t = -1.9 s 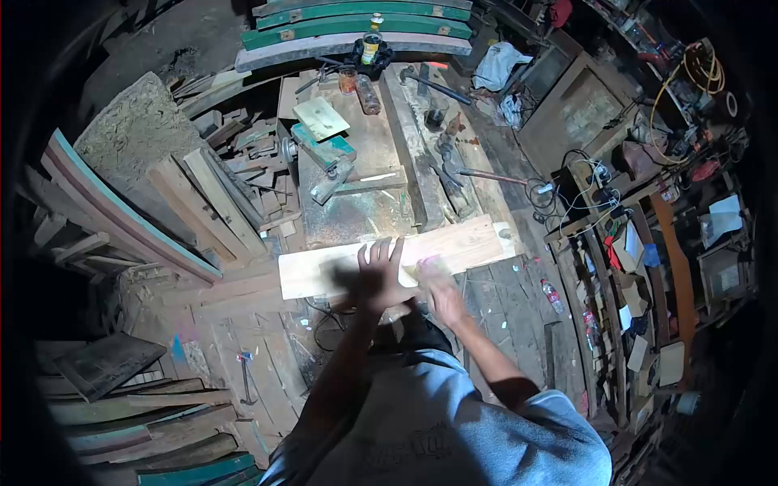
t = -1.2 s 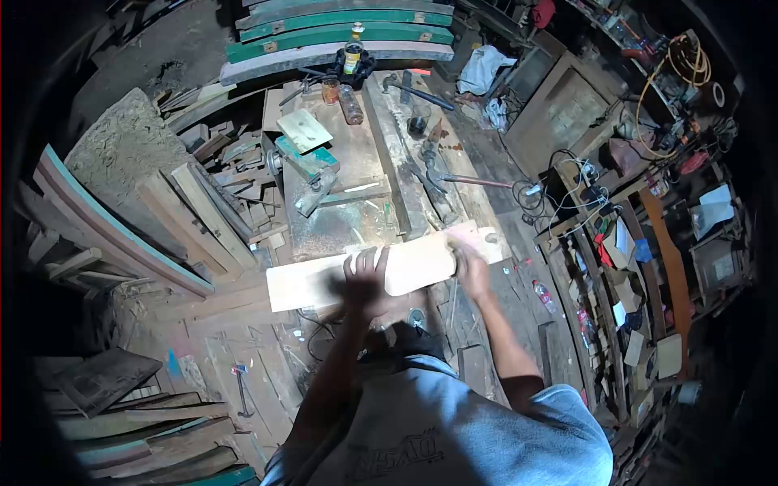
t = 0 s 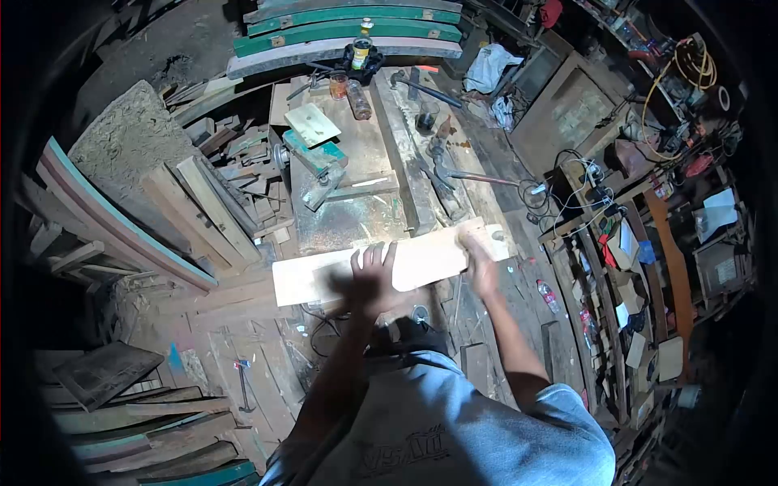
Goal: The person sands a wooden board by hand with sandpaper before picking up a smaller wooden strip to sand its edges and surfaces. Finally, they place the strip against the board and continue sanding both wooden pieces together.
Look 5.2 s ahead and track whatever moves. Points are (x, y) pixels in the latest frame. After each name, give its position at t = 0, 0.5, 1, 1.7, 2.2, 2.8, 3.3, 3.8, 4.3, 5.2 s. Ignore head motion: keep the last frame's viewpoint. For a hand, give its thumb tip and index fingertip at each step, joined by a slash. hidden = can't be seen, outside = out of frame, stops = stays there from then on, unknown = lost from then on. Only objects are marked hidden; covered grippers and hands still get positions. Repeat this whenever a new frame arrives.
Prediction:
folded piece of sandpaper: (468, 234) (476, 230) (443, 251) (480, 228) (478, 226) (432, 263) (437, 257) (441, 252) (446, 247) (461, 244)
pale wooden board with reddish grain: (384, 265) (383, 266) (383, 265) (382, 264) (382, 264) (388, 263) (410, 262) (416, 261) (406, 258) (395, 257)
left hand: (413, 292)/(393, 244) (413, 291)/(392, 243) (414, 291)/(393, 243) (413, 287)/(393, 243) (415, 286)/(394, 242) (412, 290)/(392, 242) (401, 288)/(391, 242) (412, 293)/(394, 240) (413, 290)/(393, 243) (389, 279)/(389, 234)
right hand: (463, 256)/(458, 238) (479, 242)/(476, 226) (448, 266)/(443, 250) (483, 239)/(482, 228) (479, 237)/(477, 223) (443, 278)/(432, 263) (448, 272)/(437, 254) (441, 286)/(433, 276) (457, 262)/(447, 248) (462, 258)/(464, 242)

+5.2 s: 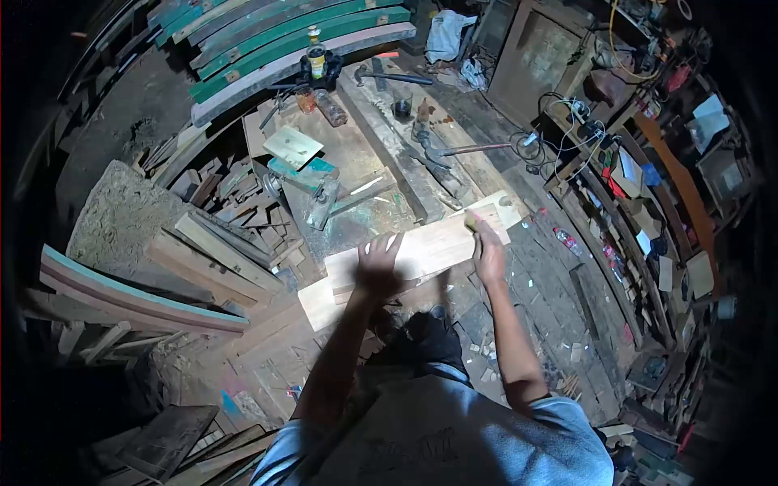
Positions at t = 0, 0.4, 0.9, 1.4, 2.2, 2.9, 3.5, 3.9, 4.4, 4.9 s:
folded piece of sandpaper: (472, 221) (468, 229) (489, 216) (488, 215) (473, 226) (413, 266) (481, 213) (447, 247) (472, 228) (502, 225)
right hand: (477, 235)/(474, 218) (475, 245)/(467, 229) (495, 231)/(490, 219) (492, 231)/(492, 217) (480, 240)/(474, 228) (431, 279)/(419, 267) (487, 228)/(482, 216) (462, 259)/(452, 247) (477, 245)/(473, 235) (503, 242)/(502, 227)

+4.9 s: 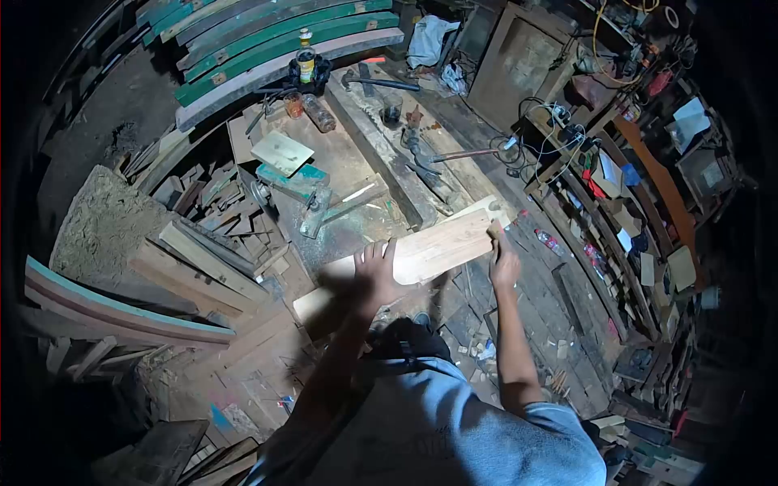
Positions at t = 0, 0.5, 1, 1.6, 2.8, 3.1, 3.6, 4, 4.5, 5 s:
folded piece of sandpaper: (494, 230) (479, 224) (469, 227) (464, 244) (473, 225) (410, 265) (405, 272) (430, 255) (421, 256) (425, 267)
right hand: (495, 246)/(494, 231) (480, 237)/(480, 228) (471, 237)/(469, 224) (470, 266)/(466, 247) (475, 236)/(468, 225) (420, 279)/(413, 269) (422, 284)/(416, 272) (438, 267)/(434, 254) (432, 269)/(429, 257) (439, 281)/(434, 268)

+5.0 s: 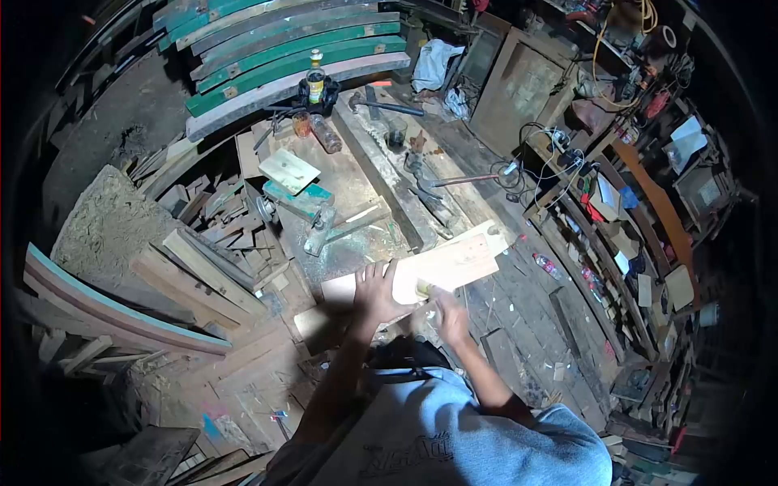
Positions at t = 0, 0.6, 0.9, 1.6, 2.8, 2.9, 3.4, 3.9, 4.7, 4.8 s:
folded piece of sandpaper: (424, 288) (419, 286) (429, 268) (407, 295) (469, 255) (405, 285) (403, 285) (375, 303) (478, 249) (437, 264)
left hand: (414, 307)/(394, 259) (414, 304)/(393, 259) (415, 306)/(393, 259) (388, 315)/(364, 267) (382, 316)/(357, 271) stops
right hand: (437, 302)/(433, 289) (434, 295)/(425, 286) (436, 278)/(434, 268) (420, 302)/(412, 295) (465, 267)/(464, 257) (416, 299)/(413, 287) (415, 301)/(410, 288) (395, 316)/(387, 308) (478, 261)/(475, 256) (440, 276)/(436, 265)

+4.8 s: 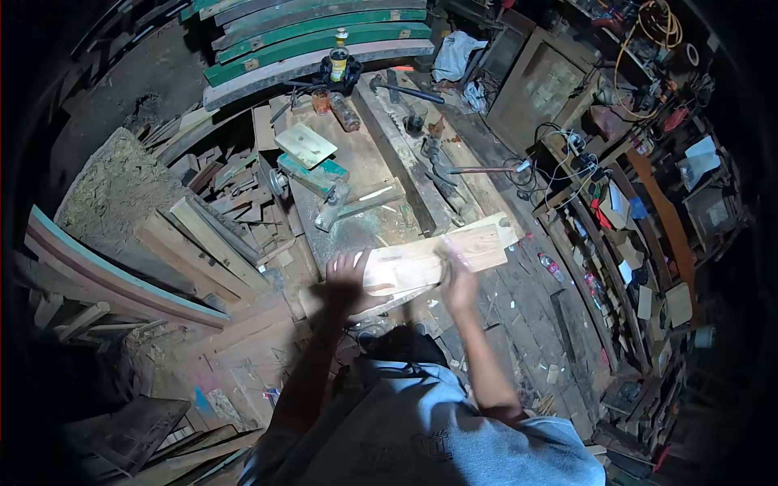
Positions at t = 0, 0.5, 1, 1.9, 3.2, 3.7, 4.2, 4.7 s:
folded piece of sandpaper: (447, 249) (449, 256) (483, 242) (489, 243) (416, 271) (458, 256) (488, 231) (484, 232)
left hand: (389, 295)/(368, 248) (389, 295)/(367, 249) (388, 295)/(368, 249) (393, 296)/(372, 248) (392, 297)/(371, 248) (415, 298)/(390, 246) (431, 297)/(410, 248) (433, 294)/(409, 247)
right hand: (450, 262)/(447, 251) (453, 267)/(451, 256) (482, 255)/(481, 244) (486, 261)/(483, 250) (431, 283)/(423, 274) (466, 271)/(460, 260) (485, 250)/(486, 241) (484, 245)/(485, 236)

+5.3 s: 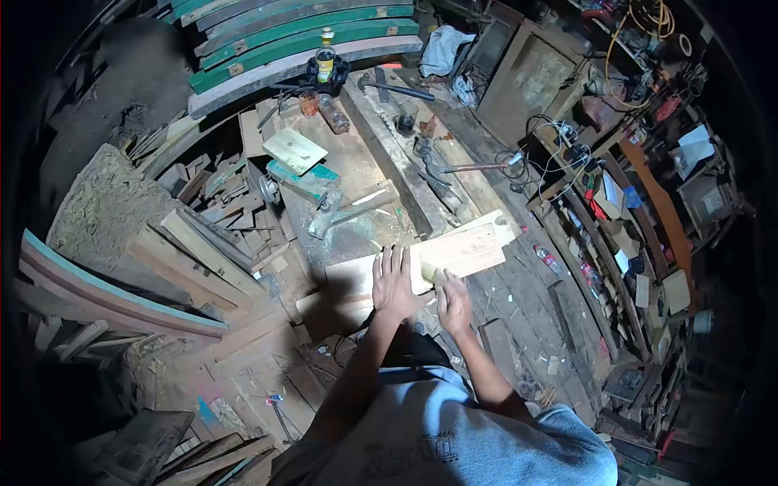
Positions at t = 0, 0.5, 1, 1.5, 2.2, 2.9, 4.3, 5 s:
folded piece of sandpaper: (430, 272) (427, 268) (453, 243) (407, 275) (453, 210) (379, 293) (411, 259) (444, 232)
pale wooden board with reddish grain: (416, 267) (407, 291) (409, 256) (410, 256) (393, 268) (395, 268) (396, 264) (399, 262)
left hand: (432, 295)/(402, 247) (413, 317)/(386, 282) (409, 292)/(373, 257) (389, 305)/(364, 270) (392, 310)/(354, 264) stops
right hand: (442, 289)/(439, 274) (440, 286)/(436, 276) (470, 265)/(467, 254) (424, 284)/(409, 273) (460, 228)/(456, 214) (398, 308)/(383, 297) (418, 281)/(411, 260) (452, 248)/(444, 237)

